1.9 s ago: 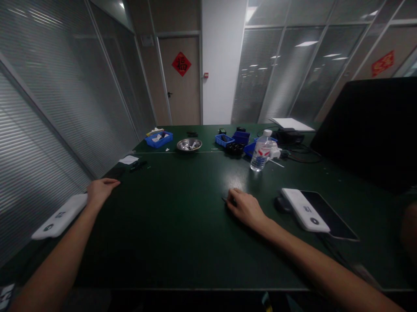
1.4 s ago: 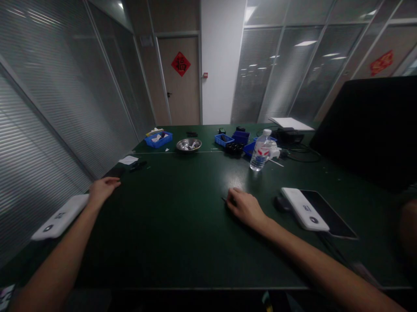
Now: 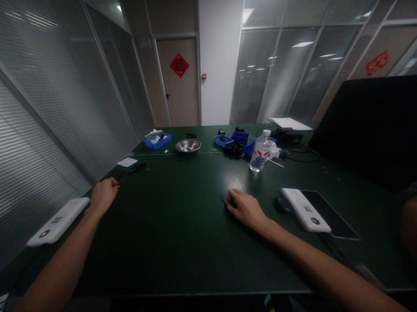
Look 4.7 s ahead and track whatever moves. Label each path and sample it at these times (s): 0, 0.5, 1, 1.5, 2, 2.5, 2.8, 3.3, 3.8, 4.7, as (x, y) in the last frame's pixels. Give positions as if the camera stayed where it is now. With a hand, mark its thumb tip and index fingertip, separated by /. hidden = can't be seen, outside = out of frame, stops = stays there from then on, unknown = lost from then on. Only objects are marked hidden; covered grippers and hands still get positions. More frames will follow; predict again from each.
small black-handled screwdriver: (229, 203) (225, 207) (223, 211) (223, 212) (223, 214) (222, 214) (223, 212) (222, 213) (225, 209) (228, 205)
small black plastic housing: (117, 184) (205, 211) (204, 210) (204, 211) (206, 216) (206, 216) (207, 214) (206, 216) (207, 214) (213, 242)
left hand: (120, 186)/(120, 186) (209, 214)/(208, 214) (209, 216)/(212, 211) (209, 216)/(213, 211) (211, 219)/(217, 216) (211, 219)/(217, 214) (210, 216)/(216, 211) (213, 218)/(218, 215) (213, 219)/(220, 208) (216, 249)/(217, 243)
right hand: (230, 205)/(230, 203) (223, 209)/(224, 209) (222, 214)/(222, 213) (222, 215)/(223, 212) (221, 218)/(220, 216) (219, 217)/(219, 217) (217, 214)/(219, 216) (219, 217)/(218, 216) (220, 211)/(221, 211) (225, 207)/(226, 206)

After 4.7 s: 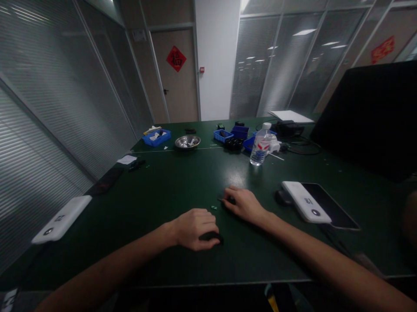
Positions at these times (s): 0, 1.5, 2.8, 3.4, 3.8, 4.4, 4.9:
left hand: (217, 243)/(218, 237) (148, 184)/(151, 179) (120, 182)/(123, 180) (120, 182)/(122, 180) (118, 183)/(120, 177) (118, 183)/(122, 182) (123, 182)/(124, 181)

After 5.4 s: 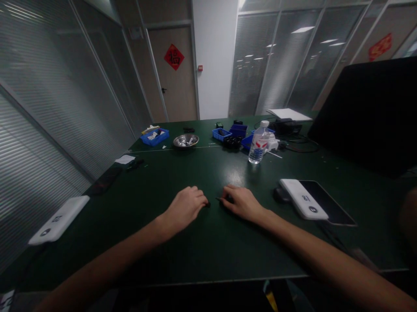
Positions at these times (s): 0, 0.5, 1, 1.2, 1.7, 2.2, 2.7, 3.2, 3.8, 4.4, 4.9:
small black-handled screwdriver: (226, 198) (225, 199) (222, 205) (222, 205) (221, 205) (221, 207) (221, 208) (222, 208) (223, 207) (224, 203) (225, 199)
left hand: (202, 204)/(206, 205) (207, 210)/(211, 206) (208, 209)/(209, 204) (208, 209)/(210, 203) (208, 210)/(211, 205) (209, 212)/(212, 207) (210, 215)/(214, 210) (210, 214)/(215, 209) (212, 215)/(217, 207) (211, 214)/(218, 204) (212, 217)/(217, 201)
right hand: (223, 201)/(225, 200) (222, 202)/(223, 201) (220, 207)/(221, 205) (220, 208)/(220, 206) (220, 208)/(220, 206) (219, 209)/(218, 208) (218, 212)/(217, 211) (218, 211)/(218, 211) (216, 210)/(218, 210) (217, 206)/(219, 207) (221, 201)/(222, 201)

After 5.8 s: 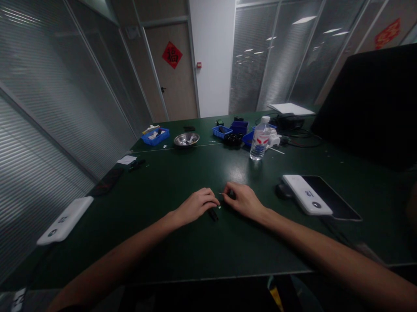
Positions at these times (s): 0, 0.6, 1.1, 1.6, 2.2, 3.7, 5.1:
small black-handled screwdriver: (228, 193) (228, 194) (228, 193) (228, 194) (225, 203) (227, 193) (226, 194)
left hand: (216, 205)/(221, 206) (211, 196)/(218, 199) (216, 220)/(219, 212) (207, 202)/(211, 204) (207, 205)/(210, 206) (129, 183)/(130, 178) (127, 188)/(134, 179)
right hand: (225, 196)/(226, 196) (225, 196)/(226, 196) (225, 197)/(226, 197) (225, 197)/(225, 196) (224, 209)/(215, 204) (224, 197)/(220, 196) (223, 198)/(220, 198)

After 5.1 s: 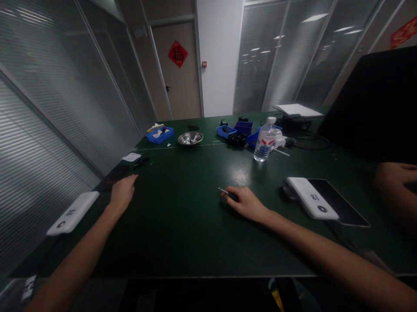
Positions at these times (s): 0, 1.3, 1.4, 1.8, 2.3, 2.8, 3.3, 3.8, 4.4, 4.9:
small black-handled screwdriver: (230, 194) (229, 195) (229, 195) (226, 200) (228, 203) stops
small black plastic housing: hidden (135, 176) (133, 176) (185, 192) (208, 203) (209, 204) (212, 206) (213, 207) (212, 204) (181, 189)
left hand: (132, 185)/(139, 176) (135, 180)/(138, 174) (134, 179)/(135, 174) (187, 196)/(189, 192) (214, 208)/(217, 202) (214, 209)/(218, 204) (216, 209)/(221, 205) (216, 210)/(223, 203) (216, 208)/(222, 203) (181, 193)/(183, 189)
right hand: (226, 198)/(223, 198) (227, 199)/(223, 199) (227, 199)/(223, 199) (224, 204)/(223, 203) (226, 207)/(225, 207) (226, 207)/(225, 208) (222, 207)/(223, 209) (222, 205)/(225, 207) (225, 205)/(226, 206) (226, 204)/(228, 205)

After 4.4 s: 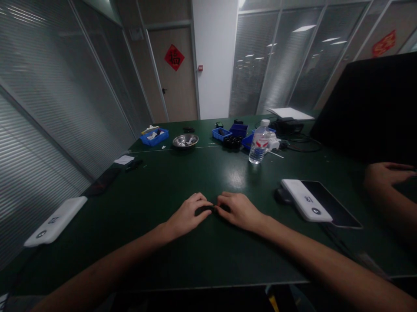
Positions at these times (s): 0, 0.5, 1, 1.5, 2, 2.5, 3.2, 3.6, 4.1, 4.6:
small black plastic housing: (206, 209) (174, 193) (122, 187) hidden hidden hidden hidden hidden hidden hidden
small black plastic housing: hidden hidden hidden hidden hidden hidden (124, 185) (124, 186) (125, 187) (163, 188)
left hand: (210, 213)/(216, 207) (174, 197)/(176, 193) (122, 189)/(122, 187) (125, 189)/(127, 187) (124, 188)/(124, 188) (125, 188)/(126, 188) (125, 189)/(127, 187) (124, 189)/(127, 187) (125, 189)/(126, 188) (160, 192)/(163, 190)

